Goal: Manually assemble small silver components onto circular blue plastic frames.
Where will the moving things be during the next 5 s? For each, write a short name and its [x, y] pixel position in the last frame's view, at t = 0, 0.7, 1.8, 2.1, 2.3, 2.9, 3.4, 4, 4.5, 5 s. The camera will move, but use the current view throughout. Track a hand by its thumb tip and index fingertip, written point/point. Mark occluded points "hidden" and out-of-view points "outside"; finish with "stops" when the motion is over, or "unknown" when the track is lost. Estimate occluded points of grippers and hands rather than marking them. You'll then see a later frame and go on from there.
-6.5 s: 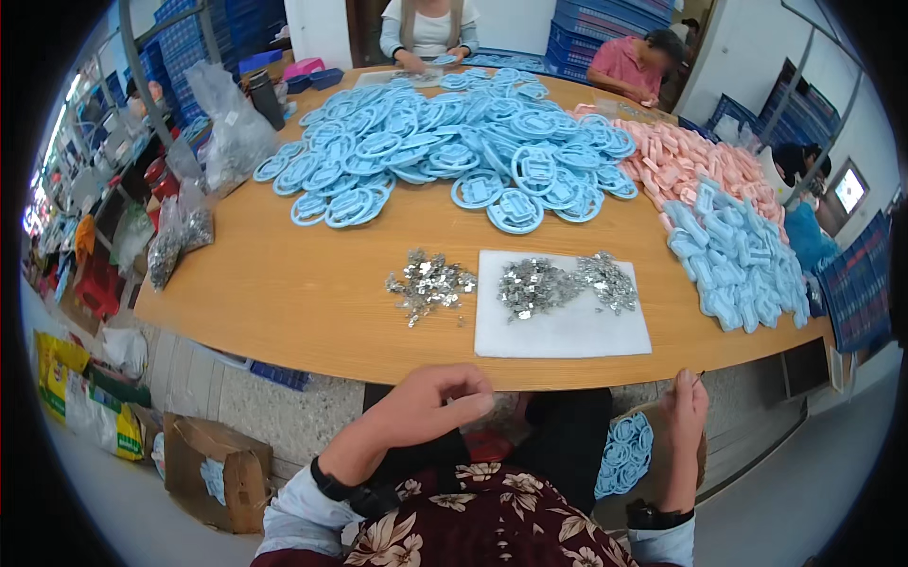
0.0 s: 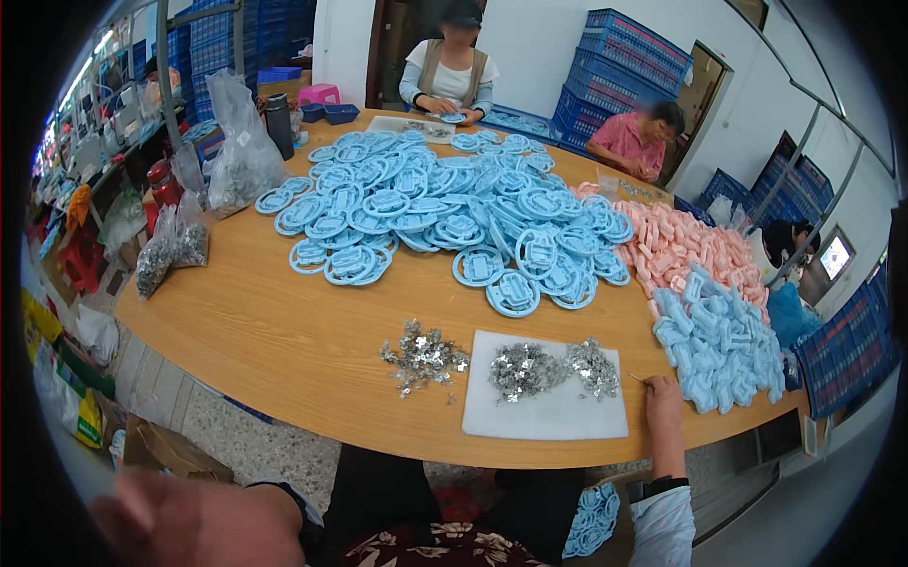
circular blue plastic frame: [512, 292] [512, 292] [512, 292] [512, 292] [512, 292] [512, 292] [497, 285] [481, 261] [517, 370] [491, 453]
thin metal pick tool: [637, 380] [630, 422] [610, 421] [612, 418] [614, 418] [619, 416] [622, 419] [624, 414] [588, 429] [543, 445]
right hand: [651, 389]/[651, 383] [620, 409]/[602, 411] [596, 411]/[582, 414] [599, 410]/[582, 416] [601, 407]/[586, 413] [604, 406]/[586, 411] [606, 408]/[589, 413] [609, 406]/[595, 401] [588, 404]/[578, 388] [519, 452]/[504, 454]

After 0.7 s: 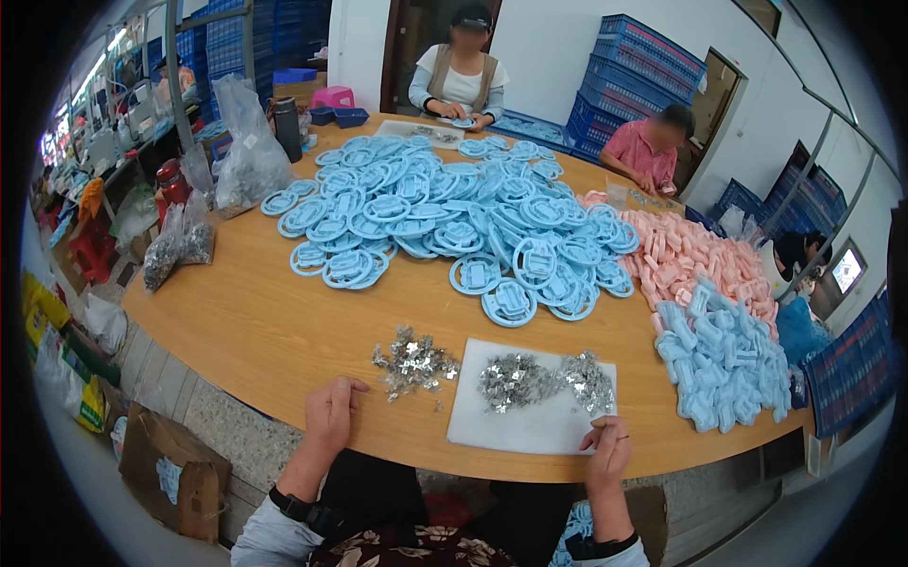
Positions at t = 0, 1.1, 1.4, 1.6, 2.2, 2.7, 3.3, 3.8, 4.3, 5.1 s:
circular blue plastic frame: [508, 301] [508, 301] [508, 301] [508, 301] [508, 301] [492, 292] [474, 268] [497, 382] [472, 463] [446, 453]
thin metal pick tool: [621, 438] [602, 435] [604, 433] [606, 433] [611, 431] [614, 434] [616, 429] [576, 444] [527, 458] [557, 382]
left hand: [344, 382]/[362, 396] [338, 383]/[356, 385] [400, 193]/[605, 288] [578, 372]/[589, 373] [423, 302]/[422, 293] [501, 311]/[500, 277] [479, 277]/[474, 235] [485, 404]/[510, 345] [458, 438]/[471, 432] [444, 421]/[454, 429]
right hand: [612, 424]/[594, 425] [588, 424]/[573, 427] [590, 424]/[573, 429] [593, 421]/[577, 427] [595, 421]/[577, 424] [597, 423]/[580, 427] [601, 420]/[587, 415] [574, 419]/[565, 402] [501, 464]/[486, 464] [557, 395]/[559, 386]

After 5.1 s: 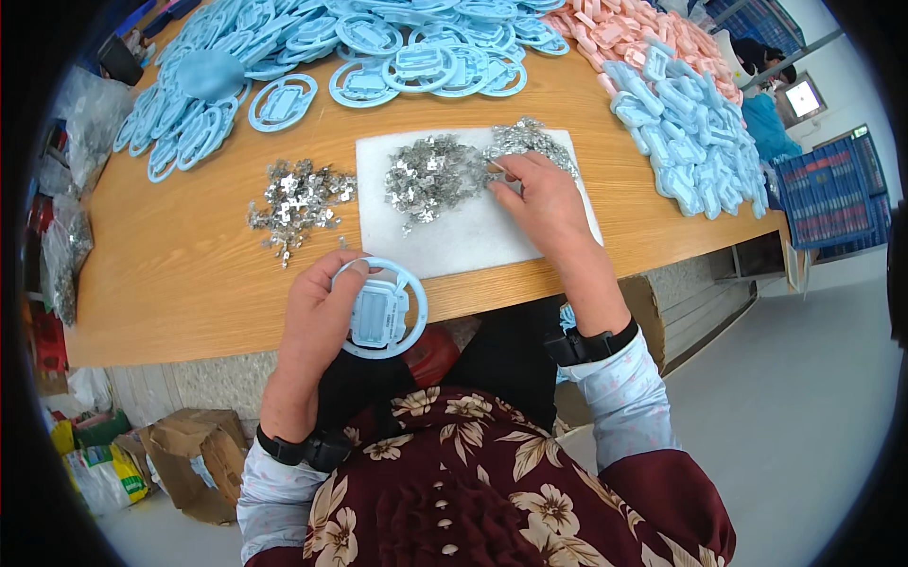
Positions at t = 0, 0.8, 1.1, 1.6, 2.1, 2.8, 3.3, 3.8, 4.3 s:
circular blue plastic frame: [377, 308] [384, 305] [386, 309] [380, 309] [369, 245] [402, 263] [392, 264] [384, 242] [398, 287]
thin metal pick tool: [497, 166] [476, 254] [471, 256] [455, 228] [484, 233] [521, 229] [482, 243] [496, 246] [501, 276]
small silver component: hidden [414, 251] [407, 252] [416, 258] [439, 266] [467, 241] [438, 237] [452, 274] [454, 305]
left hand: [359, 265]/[377, 270] [381, 254]/[397, 254] [399, 258]/[404, 260] [404, 270]/[405, 263] [344, 219]/[350, 190] [415, 275]/[397, 225] [411, 266]/[403, 222] [397, 245]/[387, 203] [414, 285]/[421, 234]
right hand: [501, 183]/[501, 171] [429, 260]/[439, 249] [421, 261]/[428, 248] [427, 257]/[426, 253] [448, 272]/[442, 272] [482, 248]/[480, 238] [445, 245]/[449, 233] [456, 278]/[459, 272] [469, 304]/[465, 286]

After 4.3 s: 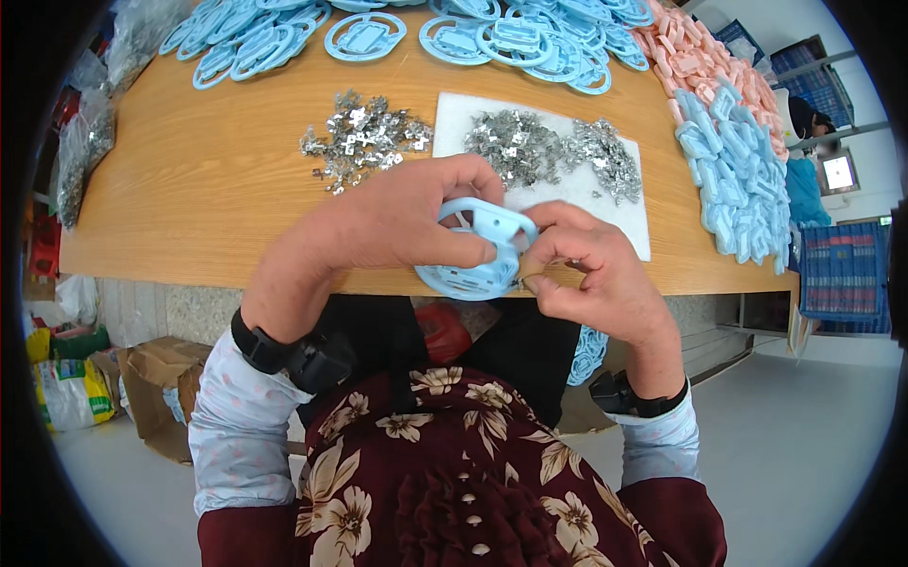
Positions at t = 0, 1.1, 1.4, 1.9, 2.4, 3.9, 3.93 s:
circular blue plastic frame: [475, 251] [484, 240] [484, 236] [492, 271] [475, 319] [437, 249] [441, 248]
thin metal pick tool: [575, 265] [536, 226] [567, 232] [580, 236] [549, 294] [602, 195] [602, 193]
left hand: [481, 254]/[495, 204] [490, 224]/[486, 199] [484, 218]/[481, 195] [490, 253]/[506, 204] [469, 283]/[497, 261] [407, 204]/[434, 190] [412, 203]/[438, 190]
right hand: [534, 286]/[536, 267] [535, 237]/[539, 225] [534, 230]/[541, 207] [532, 244]/[517, 246] [487, 295]/[513, 286] [609, 201]/[608, 192] [608, 200]/[607, 191]

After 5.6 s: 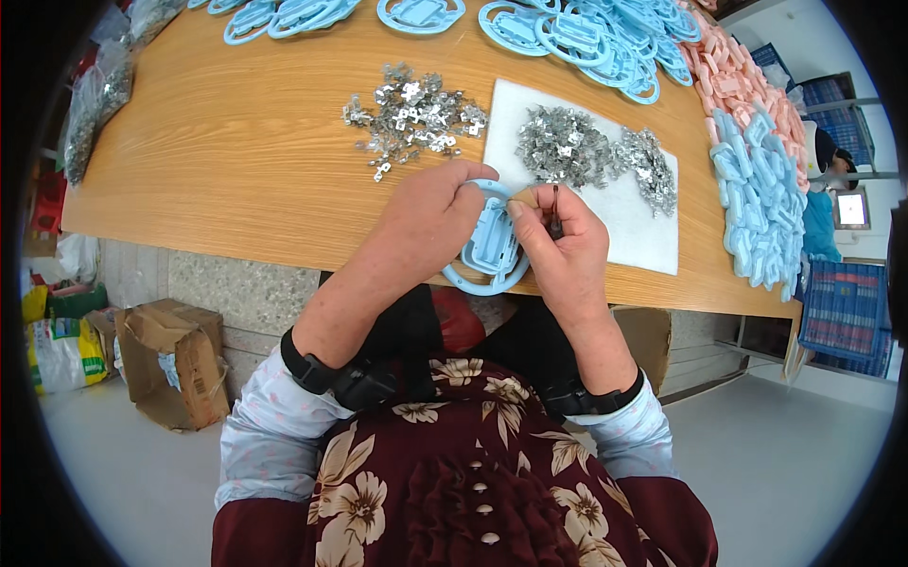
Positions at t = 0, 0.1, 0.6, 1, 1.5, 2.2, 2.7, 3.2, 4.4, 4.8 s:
circular blue plastic frame: [485, 238] [483, 238] [484, 238] [486, 238] [487, 237] [485, 229] [538, 271] [490, 234] [457, 299] [447, 272]
thin metal pick tool: [555, 208] [538, 234] [512, 258] [522, 218] [509, 212] [538, 201] [594, 219] [572, 214] [472, 159] [519, 140]
small silver component: [459, 178] [459, 178] [459, 178] [459, 178] [459, 178] [459, 178] [459, 178] hidden [455, 176] [482, 165]
left hand: [470, 186]/[485, 177] [471, 186]/[486, 177] [473, 185]/[487, 178] [471, 185]/[485, 179] [471, 185]/[484, 181] [465, 177]/[487, 175] [510, 231]/[541, 200] [516, 215]/[542, 198] [431, 283]/[465, 234] [414, 236]/[447, 207]
right hand: [510, 215]/[518, 213] [506, 224]/[516, 215] [517, 259]/[512, 214] [546, 241]/[540, 220] [550, 241]/[539, 220] [557, 230]/[555, 197] [587, 232]/[559, 226] [536, 235]/[543, 204] [474, 187]/[488, 182] [498, 172]/[502, 172]

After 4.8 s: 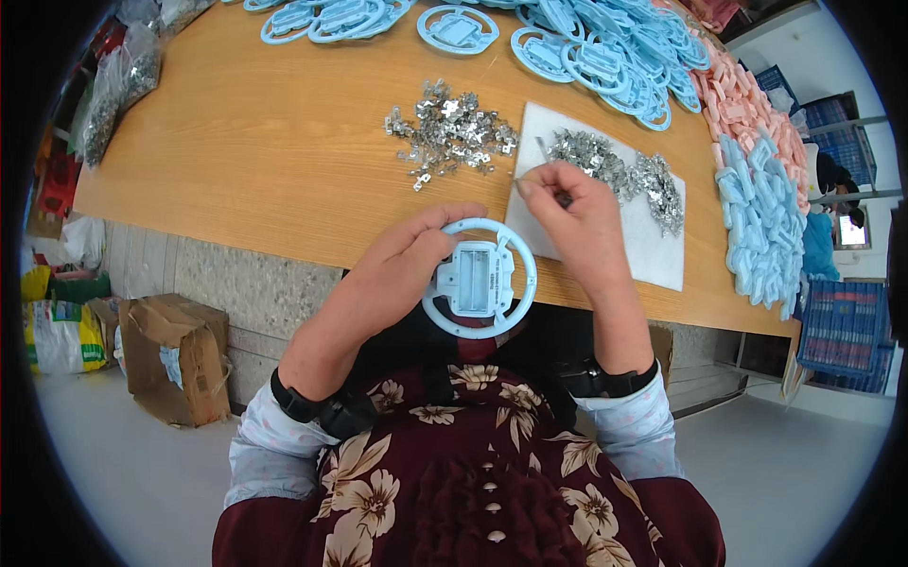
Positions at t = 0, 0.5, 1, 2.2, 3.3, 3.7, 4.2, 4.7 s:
circular blue plastic frame: [478, 278] [530, 207] [534, 255] [523, 247] [565, 229] [560, 244] [556, 267] [515, 223]
thin metal pick tool: [548, 160] [603, 241] [629, 250] [558, 265] hidden hidden [613, 216] [604, 213]
small silver component: [516, 181] [560, 259] [591, 271] hidden hidden hidden hidden hidden
left hand: [451, 243]/[479, 218] [486, 190]/[494, 168] [550, 264]/[548, 219] [534, 204]/[520, 202] [541, 189]/[545, 178] [528, 203]/[539, 186] [542, 233]/[559, 204] [540, 206]/[558, 202]
right hand: [528, 189]/[531, 189] [568, 269]/[562, 266] [590, 276]/[589, 271] [569, 273]/[564, 241] [609, 204]/[599, 203] [605, 221]/[589, 204] [598, 233]/[579, 229] [604, 230]/[587, 212]

